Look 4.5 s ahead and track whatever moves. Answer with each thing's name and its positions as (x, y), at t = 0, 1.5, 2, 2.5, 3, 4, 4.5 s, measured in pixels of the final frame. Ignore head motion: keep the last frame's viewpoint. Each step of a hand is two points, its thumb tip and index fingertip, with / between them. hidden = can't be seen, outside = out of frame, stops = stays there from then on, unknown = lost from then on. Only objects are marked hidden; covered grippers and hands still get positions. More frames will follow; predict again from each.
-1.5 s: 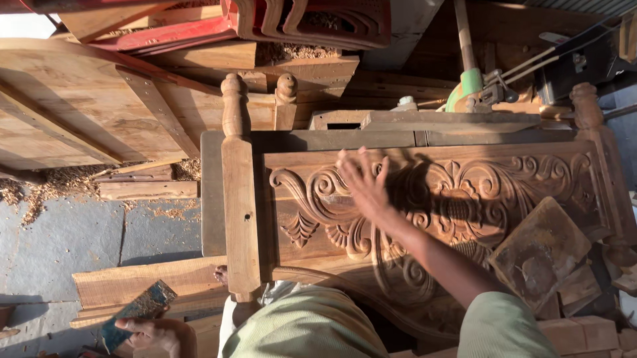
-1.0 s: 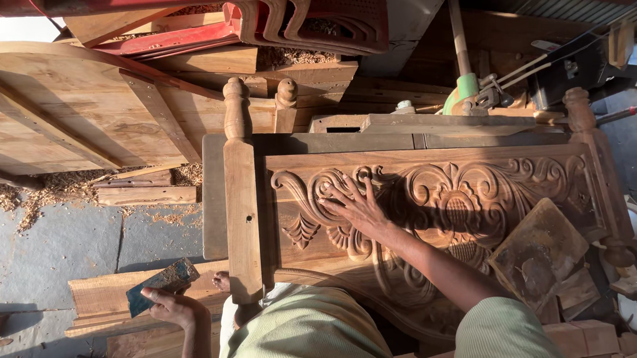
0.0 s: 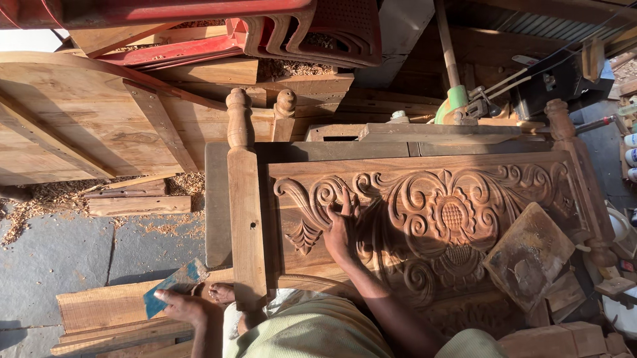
blue metal putty scraper: (175, 287) (275, 216) (274, 213) (192, 246) (198, 231) stops
left hand: (157, 294)/(181, 287) (266, 213)/(273, 223) (260, 210)/(271, 219) (184, 249)/(203, 249) (193, 230)/(212, 235) stops
right hand: (332, 231)/(329, 205) (322, 238)/(303, 227) (334, 245)/(315, 240) (336, 210)/(325, 194) (335, 214)/(321, 202) stops

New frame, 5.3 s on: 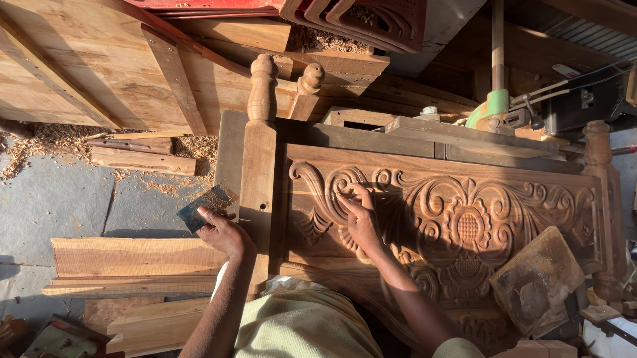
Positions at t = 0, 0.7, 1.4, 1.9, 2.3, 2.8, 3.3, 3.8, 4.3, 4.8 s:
left hand: (202, 208)/(216, 216) (201, 209)/(214, 215) (200, 210)/(213, 216) (199, 213)/(212, 219) (195, 217)/(212, 220) stops
right hand: (354, 213)/(337, 195) (360, 212)/(342, 199) (344, 218)/(343, 190) (349, 214)/(358, 181) (348, 220)/(353, 187) (338, 219)/(341, 187) (343, 220)/(330, 194) (346, 215)/(326, 203) (342, 210)/(325, 193) (347, 211)/(325, 203)

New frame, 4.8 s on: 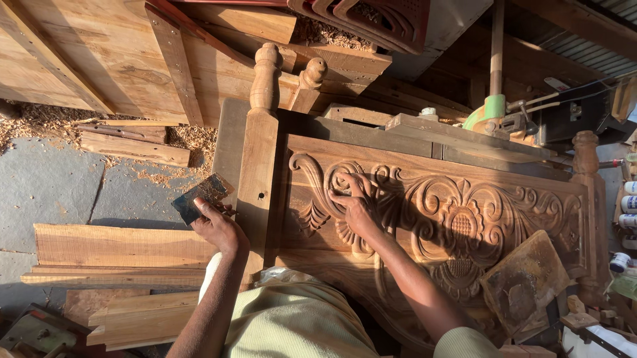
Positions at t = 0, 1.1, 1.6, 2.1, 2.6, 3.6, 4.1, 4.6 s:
blue metal putty scraper: (201, 199) (206, 197) (206, 197) (206, 198) (205, 201) (197, 209) (250, 202) (327, 217)
left hand: (198, 201)/(212, 204) (203, 199)/(221, 203) (202, 196)/(220, 202) (201, 200)/(210, 199) (200, 202)/(211, 206) (188, 210)/(207, 212) (239, 206)/(252, 212) (317, 218)/(325, 223)
right hand: (349, 204)/(328, 196) (355, 193)/(333, 176) (350, 203)/(327, 198) (351, 197)/(332, 182) (351, 210)/(332, 207) (338, 221)/(337, 216) (322, 249)/(328, 245) (326, 264)/(351, 232)

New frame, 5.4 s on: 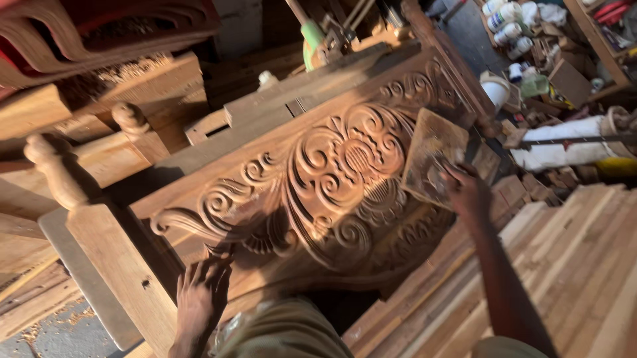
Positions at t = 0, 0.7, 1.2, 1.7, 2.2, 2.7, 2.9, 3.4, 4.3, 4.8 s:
blue metal putty scraper: (450, 173) (451, 170) (453, 177) (320, 222) (212, 315) (208, 328) (207, 331) (141, 336) (144, 333) (142, 341)
left hand: (225, 271)/(225, 255) (197, 276)/(190, 275) (201, 275)/(195, 271) (237, 286)/(227, 269) (197, 315)/(206, 297) (191, 324)/(201, 309) (190, 326)/(200, 310) (134, 344)/(133, 334) (140, 342)/(133, 336) (136, 349)/(127, 345)
right hand: (441, 173)/(447, 160) (454, 173)/(451, 165) (458, 187)/(453, 183) (335, 225)/(331, 218) (245, 270)/(235, 253) (244, 278)/(209, 288) (243, 283)/(207, 291) (234, 235)/(210, 237) (247, 221)/(220, 224) (241, 223)/(214, 227)

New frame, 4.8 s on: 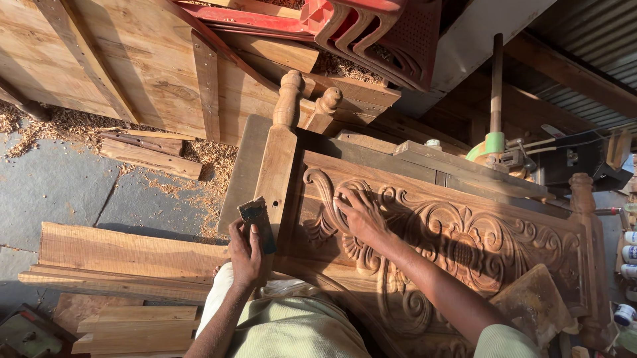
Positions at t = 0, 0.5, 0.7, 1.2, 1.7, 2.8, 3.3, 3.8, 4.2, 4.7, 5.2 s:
blue metal putty scraper: (258, 226) (260, 225) (260, 226) (260, 224) (261, 225) (262, 224) (260, 225) (261, 226) (260, 226) (266, 226) (283, 243)
left hand: (253, 227)/(248, 219) (256, 229)/(251, 220) (257, 228)/(251, 220) (257, 228)/(251, 219) (258, 227)/(251, 219) (257, 227)/(252, 219) (255, 227)/(250, 219) (257, 227)/(252, 219) (257, 227)/(252, 219) (263, 225)/(260, 218) (276, 236)/(278, 228)
right hand: (357, 216)/(337, 201) (356, 224)/(338, 213) (353, 212)/(337, 192) (343, 224)/(333, 197) (352, 228)/(341, 200) (349, 219)/(329, 202) (350, 214)/(333, 201) (347, 219)/(334, 198) (349, 226)/(333, 205) (350, 233)/(330, 218) (317, 234)/(298, 213)

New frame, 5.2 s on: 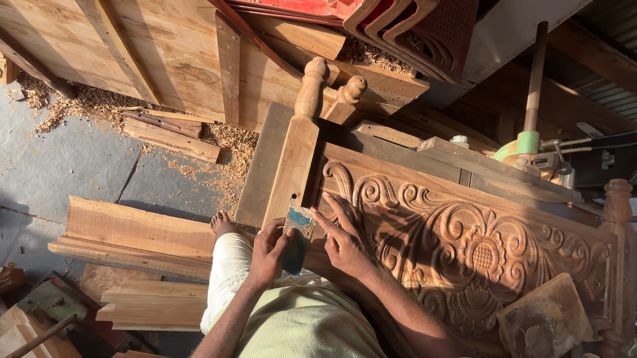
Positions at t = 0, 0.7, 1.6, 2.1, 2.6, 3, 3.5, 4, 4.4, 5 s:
blue metal putty scraper: (297, 240) (260, 216) stops
left hand: (290, 232)/(292, 224) (255, 220)/(246, 211) stops
right hand: (331, 233)/(314, 210) (364, 209)/(348, 195) (359, 216)/(348, 187) (360, 209)/(351, 183) (353, 200)/(336, 196) (361, 202)/(353, 205) (358, 206)/(341, 198) (362, 208)/(343, 198) (357, 204)/(341, 199) (364, 215)/(346, 199)

